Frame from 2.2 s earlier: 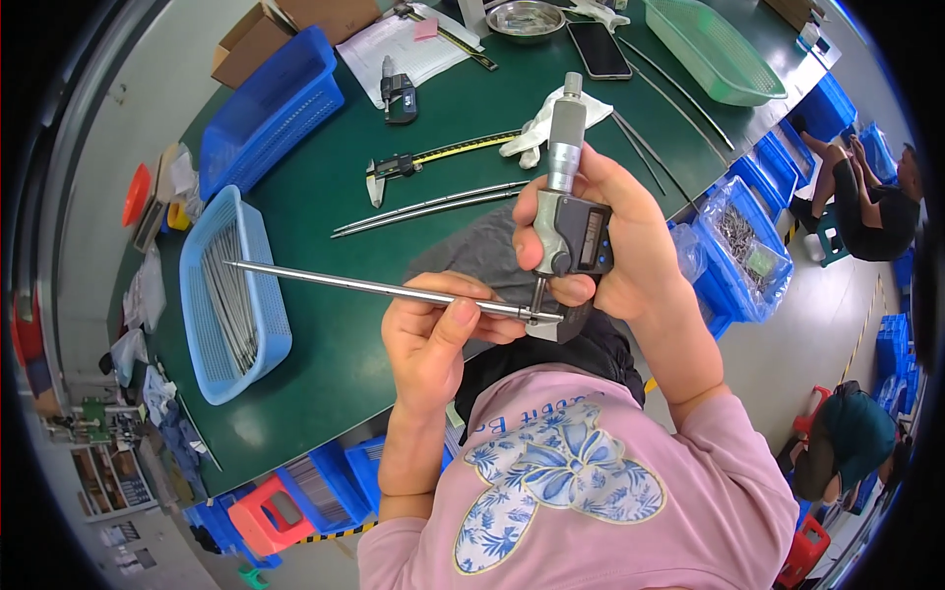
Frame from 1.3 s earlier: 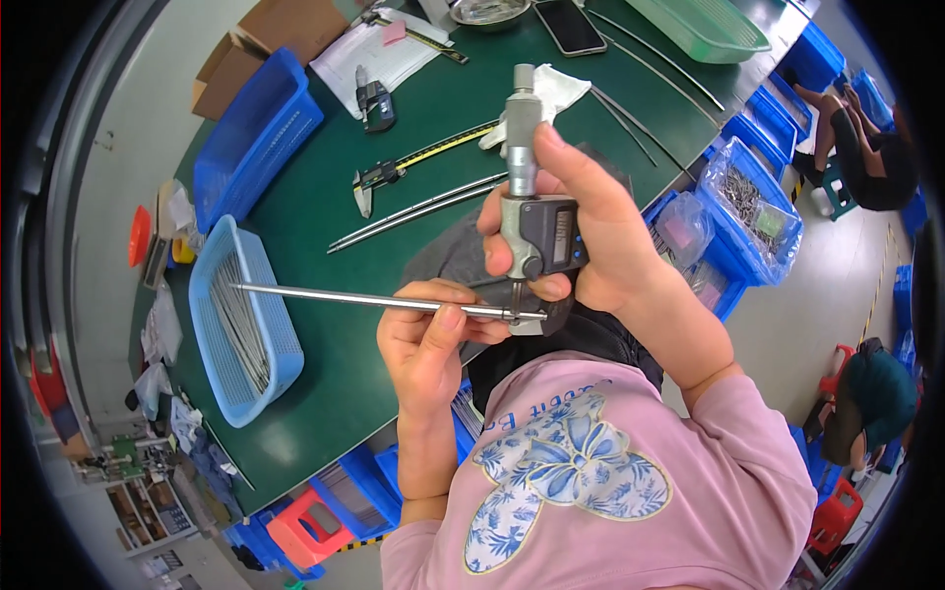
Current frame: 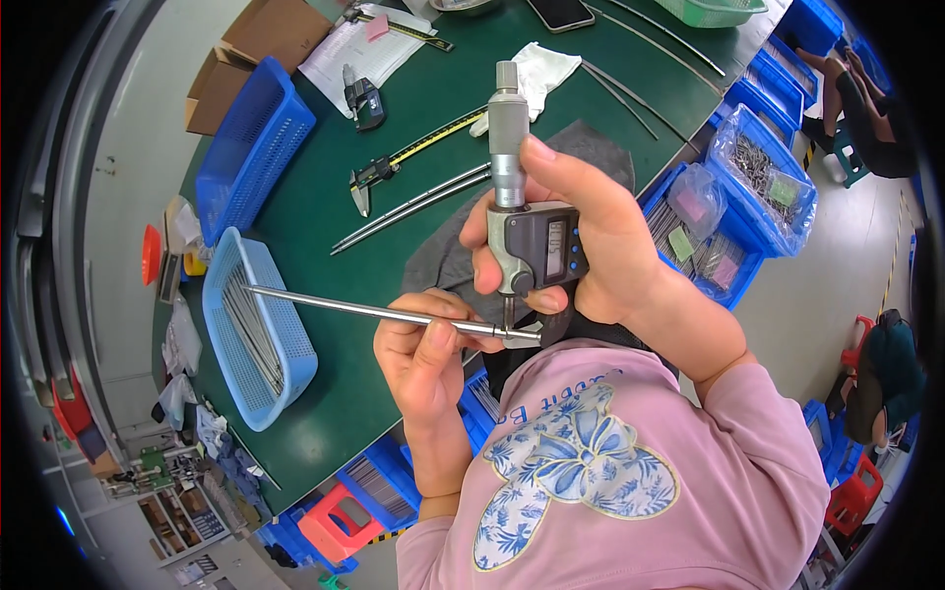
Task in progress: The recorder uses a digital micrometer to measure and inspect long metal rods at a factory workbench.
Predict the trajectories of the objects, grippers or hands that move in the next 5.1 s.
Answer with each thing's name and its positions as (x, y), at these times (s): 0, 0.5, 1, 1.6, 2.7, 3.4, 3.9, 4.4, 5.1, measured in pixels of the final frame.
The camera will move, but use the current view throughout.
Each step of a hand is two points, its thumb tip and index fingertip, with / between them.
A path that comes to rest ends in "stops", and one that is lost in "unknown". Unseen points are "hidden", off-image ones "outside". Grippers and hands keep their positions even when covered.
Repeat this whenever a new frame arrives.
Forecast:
gray digital micrometer: (526, 235) (516, 232) (524, 147) (537, 167) (531, 248) (520, 254) (516, 251) (509, 265) (519, 262)
long pointed steel rod: (393, 314) (393, 307) (428, 310) (404, 302) (389, 336) (388, 330) (394, 326) (394, 333) (397, 333)
left hand: (438, 323)/(454, 308) (430, 319)/(446, 302) (395, 413)/(404, 425) (327, 355)/(358, 308) (405, 336)/(442, 327) (410, 325)/(447, 319) (413, 321)/(445, 316) (405, 330)/(433, 325) (407, 331)/(437, 328)
right hand: (534, 137)/(478, 233) (521, 132)/(464, 236) (495, 147)/(494, 137) (504, 170)/(509, 155) (542, 134)/(474, 244) (522, 143)/(468, 255) (524, 135)/(466, 250) (511, 159)/(460, 265) (524, 162)/(467, 257)

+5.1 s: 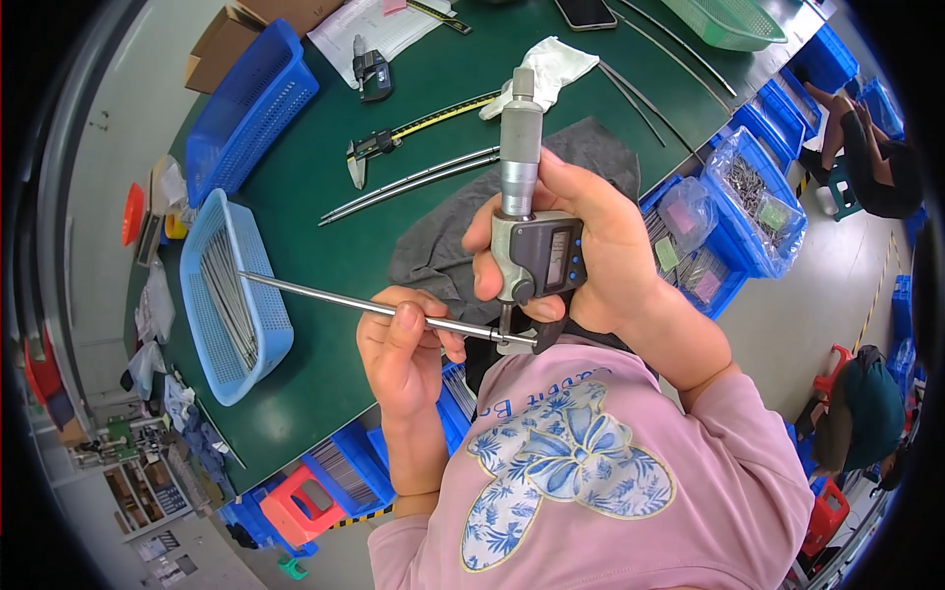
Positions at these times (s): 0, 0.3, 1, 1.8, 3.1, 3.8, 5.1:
gray digital micrometer: (530, 245) (532, 245) (528, 247) (559, 205) (715, 182) (726, 241) (566, 121)
long pointed steel rod: (388, 310) (392, 308) (386, 311) (365, 278) hidden hidden hidden
long pointed steel rod: (413, 177) (413, 177) (413, 177) (413, 177) (413, 177) (428, 174) (358, 192)
left hand: (399, 309)/(430, 308) (402, 306)/(432, 308) (395, 308)/(424, 310) (377, 267)/(409, 268) (243, 100)/(250, 102) (414, 177)/(413, 172) (351, 221)/(362, 180)
right hand: (547, 146)/(477, 234) (549, 144)/(480, 239) (546, 146)/(477, 238) (598, 118)/(517, 189) (758, 177)/(717, 155) (745, 223)/(701, 200) (556, 66)/(572, 64)

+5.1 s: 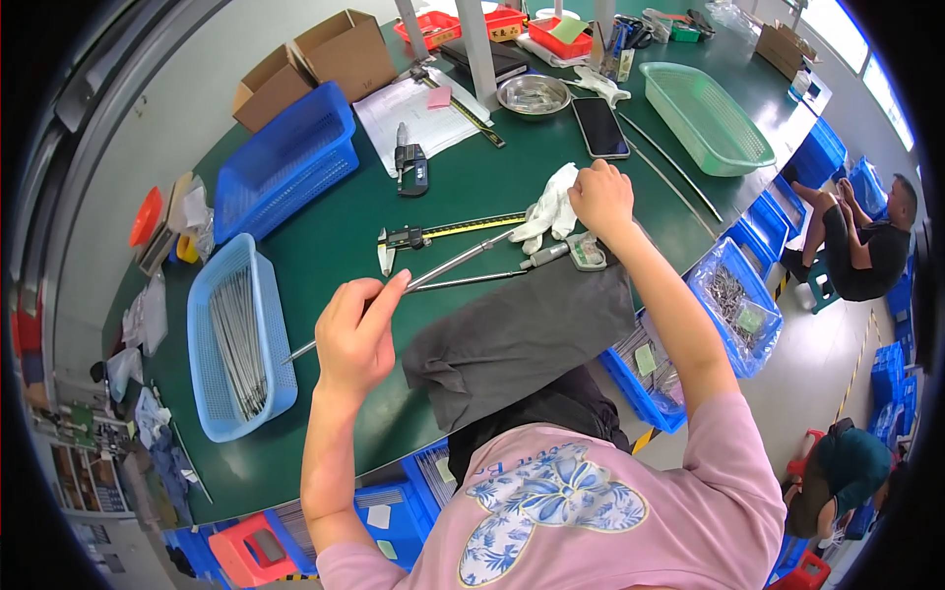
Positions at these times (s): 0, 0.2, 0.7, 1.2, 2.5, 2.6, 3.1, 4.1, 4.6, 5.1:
long pointed steel rod: (408, 288) (400, 296) (400, 322) (407, 345) (299, 283) (293, 286) (368, 350) (382, 398) (388, 407) (412, 396)
white cloth glove: (552, 206) (552, 205) (478, 260) (500, 298) (437, 351) (440, 329) (507, 228) stops
left hand: (384, 305)/(405, 274) (386, 315)/(400, 285) (403, 332)/(419, 296) (403, 354)/(422, 322) (252, 261)/(243, 233) (245, 270)/(236, 242) (382, 345)/(388, 312) (369, 380)/(389, 382) (364, 385)/(392, 393) (389, 381)/(410, 384)
right hand: (571, 186)/(585, 186) (569, 189)/(583, 180) (494, 264)/(499, 247) (487, 272)/(497, 285) (418, 301)/(399, 318) (437, 272)/(419, 291) (534, 211)/(528, 238) (543, 327)/(548, 334) (550, 343)/(554, 344) (547, 340)/(545, 365)

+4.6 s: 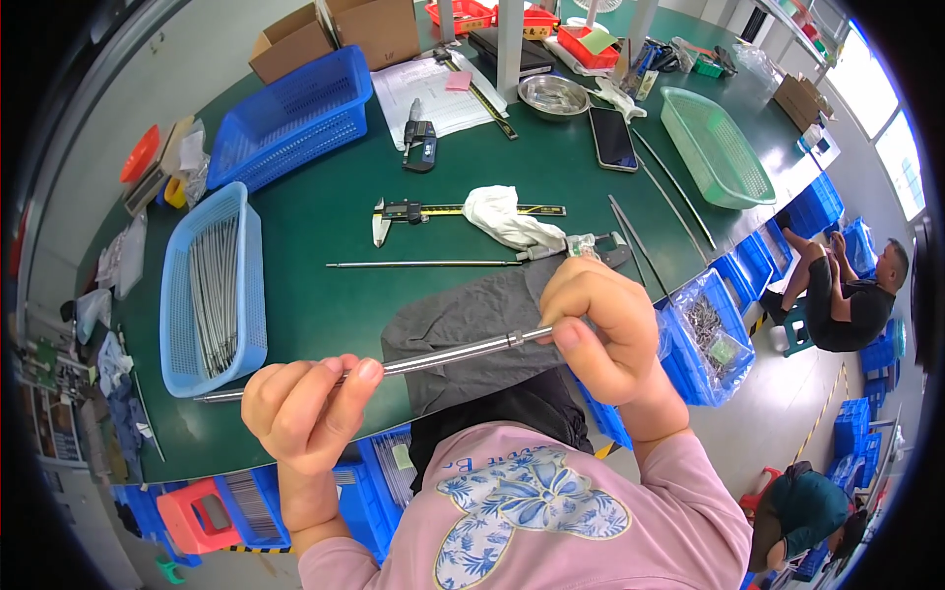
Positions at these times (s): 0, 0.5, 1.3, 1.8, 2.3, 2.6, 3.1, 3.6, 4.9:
gray digital micrometer: (582, 246) (582, 246) (582, 246) (596, 255) (647, 188) (618, 275) (574, 320) (557, 328) (551, 328)
long pointed steel rod: (393, 367) (406, 361) (411, 340) (381, 308) (309, 350) (347, 344) (389, 365) (390, 360) (388, 358)
left hand: (349, 350)/(383, 360) (375, 350)/(401, 354) (419, 355)/(422, 325) (457, 312)/(474, 314) (375, 329)/(394, 325) (360, 341)/(389, 338) (403, 367)/(426, 362) (410, 362)/(429, 361) (412, 358)/(430, 362)
right hand: (552, 330)/(557, 331) (549, 327)/(541, 353) (523, 330)/(515, 358) (591, 260)/(588, 228) (651, 200)/(636, 184) (654, 225)/(598, 238) (608, 238)/(538, 300) (583, 245)/(516, 312) (592, 241)/(514, 316)

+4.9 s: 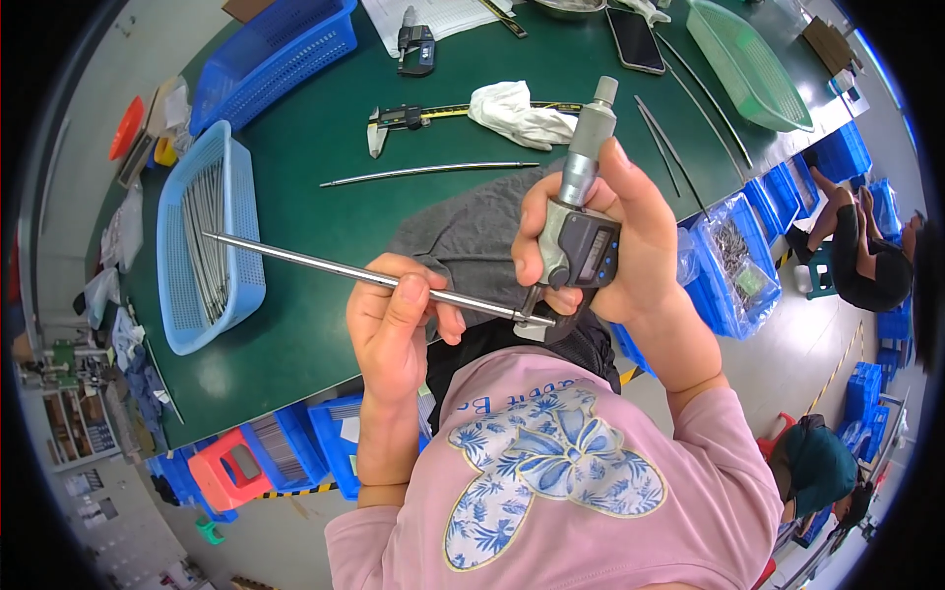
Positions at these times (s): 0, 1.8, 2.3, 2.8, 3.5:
right hand: (622, 132)/(530, 220) (608, 163)/(521, 227) (616, 159)/(524, 226) (614, 154)/(522, 226) (619, 151)/(518, 227)

